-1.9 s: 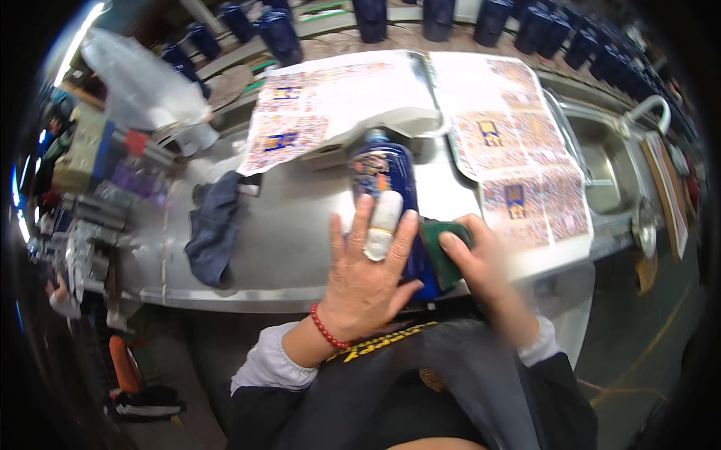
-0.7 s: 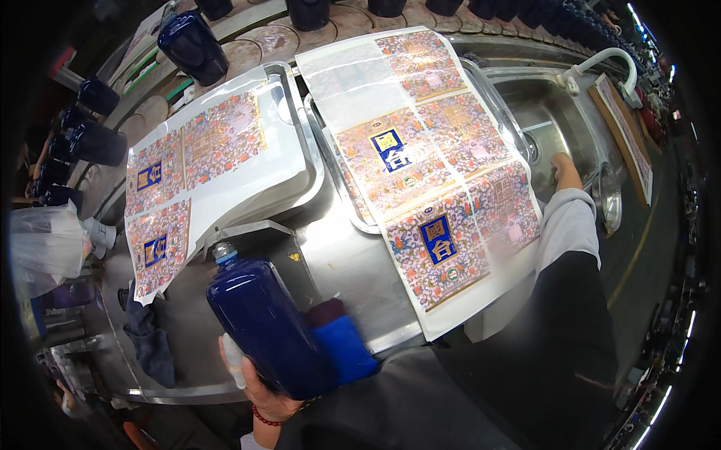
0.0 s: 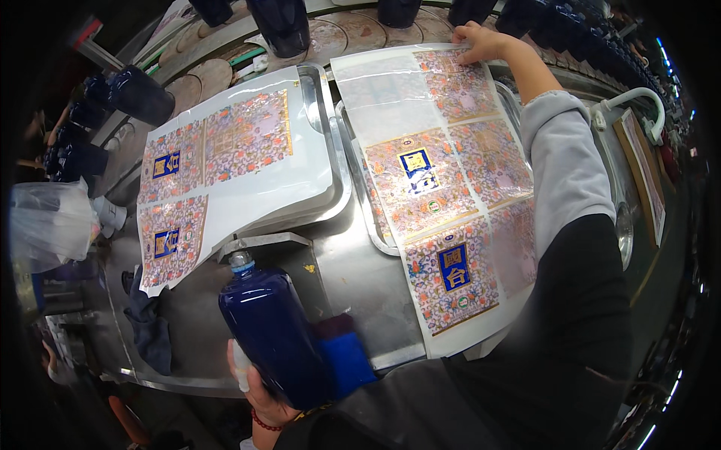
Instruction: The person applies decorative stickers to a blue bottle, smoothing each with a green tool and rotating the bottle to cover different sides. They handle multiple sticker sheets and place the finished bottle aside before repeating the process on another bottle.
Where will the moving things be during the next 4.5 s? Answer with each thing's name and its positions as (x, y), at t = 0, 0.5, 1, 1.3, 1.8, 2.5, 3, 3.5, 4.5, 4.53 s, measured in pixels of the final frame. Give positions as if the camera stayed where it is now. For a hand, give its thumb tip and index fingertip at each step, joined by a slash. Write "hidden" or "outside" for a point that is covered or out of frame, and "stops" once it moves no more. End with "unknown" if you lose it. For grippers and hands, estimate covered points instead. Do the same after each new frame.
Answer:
dark blue bottle: (274, 334) (274, 334) (276, 335) (276, 333) (288, 325) (288, 322) (281, 359) (270, 361) stops
floral sticker with gold characters: (456, 83) (457, 77) (460, 47) (492, 33) (559, 140) (567, 166) (579, 308) outside (276, 369) (275, 371)
left hand: (298, 388)/(247, 362) (300, 389)/(250, 353) (310, 390)/(251, 361) (310, 389)/(247, 355) (324, 381)/(257, 348) (328, 377)/(262, 347) (324, 397)/(255, 364) outside/(268, 445) (237, 317)/(239, 301) (240, 319)/(237, 301)
right hand: (461, 62)/(455, 42) (455, 43)/(456, 37) (480, 23)/(478, 16) (528, 14)/(531, 7) (583, 135)/(590, 141) (589, 142)/(596, 135) (612, 138)/(617, 121) outside (302, 296)/(305, 277) (302, 304)/(305, 284)

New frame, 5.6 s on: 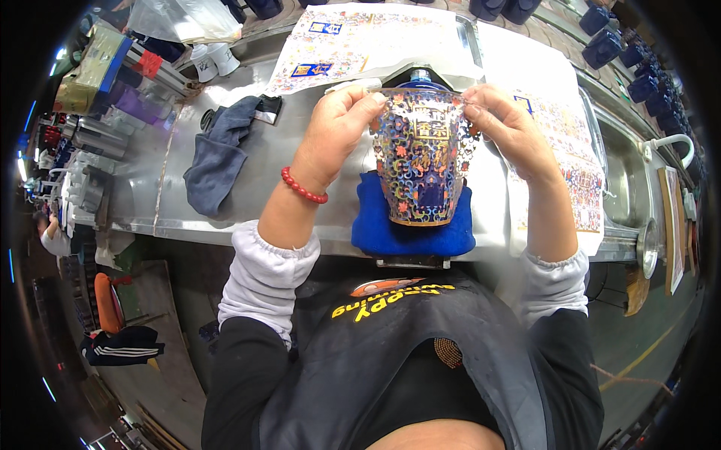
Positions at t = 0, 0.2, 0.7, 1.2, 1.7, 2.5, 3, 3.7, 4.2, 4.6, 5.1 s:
dark blue bottle: (420, 152) (420, 152) (420, 152) (420, 152) (413, 147) (414, 135) (418, 130) (417, 130) (397, 134) (403, 133) (407, 148)
floral sticker with gold characters: (422, 157) (423, 157) (424, 162) (427, 160) (436, 155) (449, 147) (455, 144) (452, 144) (438, 148) (440, 143) (444, 154)
left hand: (382, 96)/(388, 110) (382, 96)/(390, 108) (391, 102)/(397, 112) (384, 94)/(389, 99) (434, 225)/(396, 134) (445, 204)/(424, 126) (450, 158)/(414, 91) (447, 152)/(408, 87) (421, 199)/(390, 118) (428, 193)/(395, 113) (434, 210)/(395, 121)
right hand: (467, 112)/(460, 112) (466, 108)/(453, 105) (469, 110)/(470, 122) (473, 103)/(455, 110) (474, 127)/(460, 114) (494, 130)/(483, 118) (491, 127)/(485, 125) (490, 125)/(485, 125) (491, 124)/(472, 124) (484, 130)/(472, 125) (489, 140)/(477, 133)

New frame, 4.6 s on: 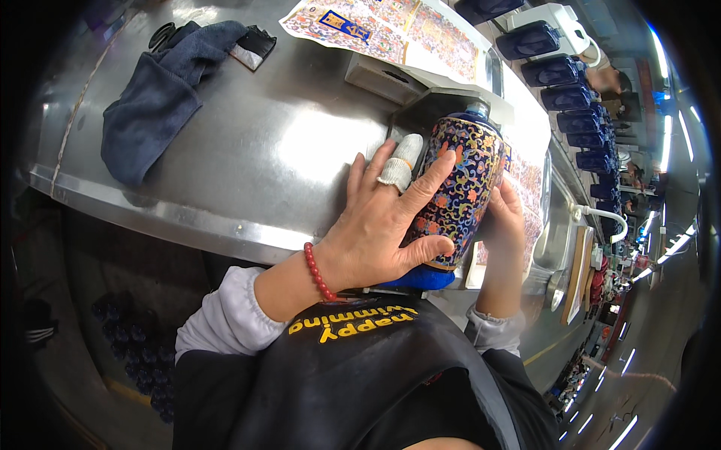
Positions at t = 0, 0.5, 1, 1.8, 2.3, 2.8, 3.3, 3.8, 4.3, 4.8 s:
dark blue bottle: (456, 189) (454, 202) (453, 200) (450, 204) (454, 200) (454, 203) (457, 202) (461, 197) stops
floral sticker with gold characters: (458, 191) (457, 203) (455, 202) (451, 204) (455, 201) (456, 205) (458, 205) (463, 201) stops
left hand: (453, 255)/(446, 155) (450, 270)/(445, 164) (445, 274)/(440, 168) (436, 279)/(436, 166) (432, 250)/(417, 160) (446, 278)/(450, 177) (466, 268)/(462, 174) (484, 238)/(475, 151) (485, 232)/(464, 139) (487, 229)/(458, 130)
right hand: (491, 187)/(479, 175) (491, 198)/(479, 183) (489, 204)/(476, 189) (469, 238)/(460, 201) (475, 241)/(463, 205) (467, 240)/(454, 203) (463, 243)/(453, 206) (463, 246)/(450, 206) (462, 243)/(451, 214) (465, 244)/(451, 213)

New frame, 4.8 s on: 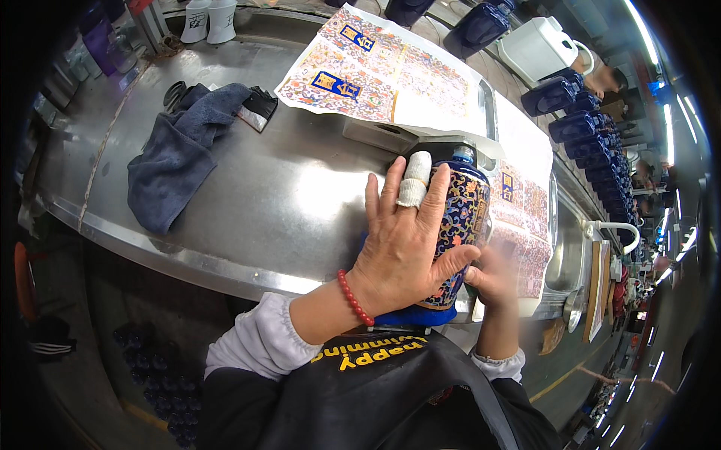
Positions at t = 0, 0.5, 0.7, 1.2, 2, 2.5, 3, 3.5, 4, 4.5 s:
green scraper: (471, 292) hidden hidden hidden hidden hidden hidden hidden (474, 274) (466, 247)
floral sticker with gold characters: (456, 232) (451, 235) (456, 231) (460, 234) (464, 229) (456, 235) (447, 234) (447, 233) (439, 241) (433, 239)
left hand: (478, 259)/(444, 167) (469, 270)/(432, 171) (473, 298)/(460, 205) (476, 281)/(449, 184) (487, 265)/(452, 171) (465, 318)/(452, 215) (435, 339)/(448, 266) (429, 329)/(444, 255) (427, 315)/(425, 214) (454, 250)/(444, 165)
right hand: (466, 274)/(452, 245) (462, 275)/(446, 243) (460, 273)/(447, 243) (462, 272)/(448, 240) (462, 276)/(450, 245) (463, 271)/(447, 240) (462, 267)/(448, 242) (462, 267)/(447, 238) (475, 238)/(456, 224) (470, 206)/(468, 202)

